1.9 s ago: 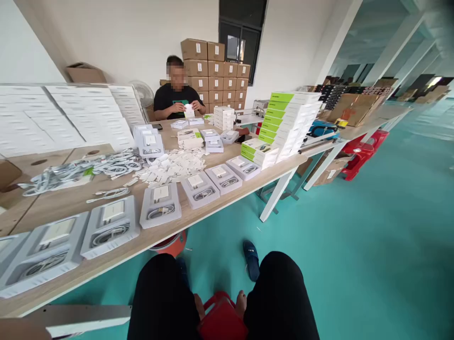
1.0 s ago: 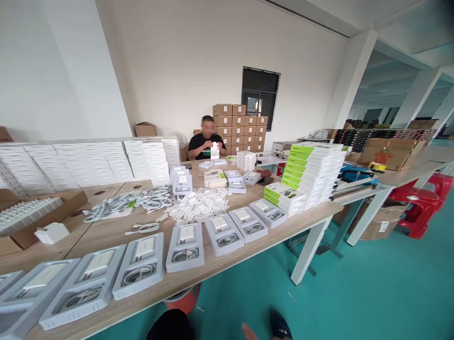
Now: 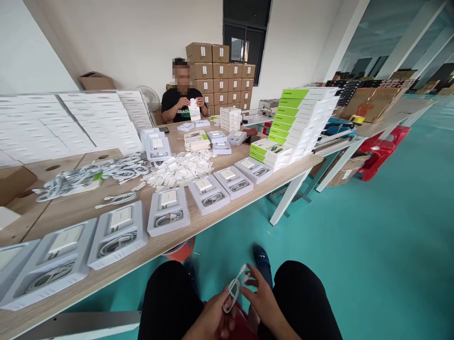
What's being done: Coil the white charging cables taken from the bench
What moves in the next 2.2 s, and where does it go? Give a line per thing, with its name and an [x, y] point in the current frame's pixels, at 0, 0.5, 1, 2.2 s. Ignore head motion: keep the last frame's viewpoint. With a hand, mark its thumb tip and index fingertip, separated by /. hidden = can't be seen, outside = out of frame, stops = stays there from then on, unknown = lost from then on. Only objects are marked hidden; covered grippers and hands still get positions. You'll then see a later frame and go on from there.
left hand: [230, 280]/[229, 305] [229, 281]/[229, 297] [229, 280]/[235, 301] [230, 291]/[233, 305]
right hand: [243, 283]/[245, 264] [246, 285]/[243, 295] [235, 281]/[231, 292] [238, 283]/[237, 293]

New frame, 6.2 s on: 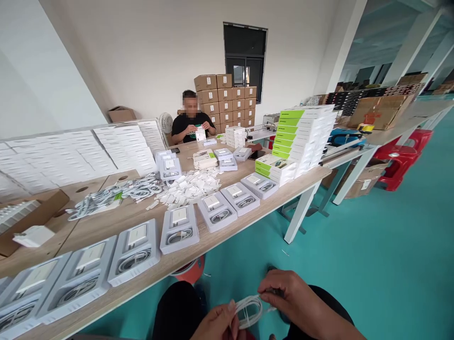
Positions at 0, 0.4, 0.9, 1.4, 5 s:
white charging cable: [248, 311] [243, 297] [241, 292] [237, 310] hidden
left hand: [234, 297]/[237, 334] [234, 285]/[235, 316] [233, 290]/[236, 292] [236, 302]/[243, 311] [128, 203]/[131, 202]
right hand: [261, 290]/[262, 300] [253, 287]/[258, 299] [247, 292]/[247, 293] [246, 293]/[243, 300] unknown

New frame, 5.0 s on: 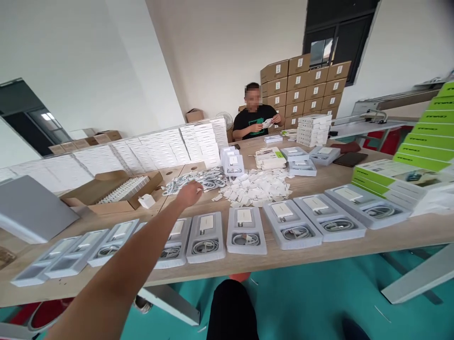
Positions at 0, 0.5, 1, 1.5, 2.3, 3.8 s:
white charging cable: hidden [198, 171] [303, 302] outside outside outside
left hand: [201, 190]/[203, 189] [200, 171]/[198, 173] [281, 295]/[276, 287] outside outside unknown

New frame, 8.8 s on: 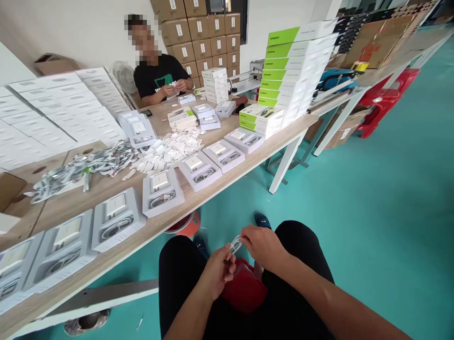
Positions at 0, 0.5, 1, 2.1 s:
white charging cable: [235, 246] [231, 252] [231, 242] [230, 255]
left hand: [232, 241]/[230, 257] [227, 246]/[235, 257] [224, 247]/[228, 246] [225, 249]/[230, 250]
right hand: [243, 236]/[245, 244] [238, 243]/[237, 250] [244, 241]/[239, 228] [233, 239]/[232, 245]

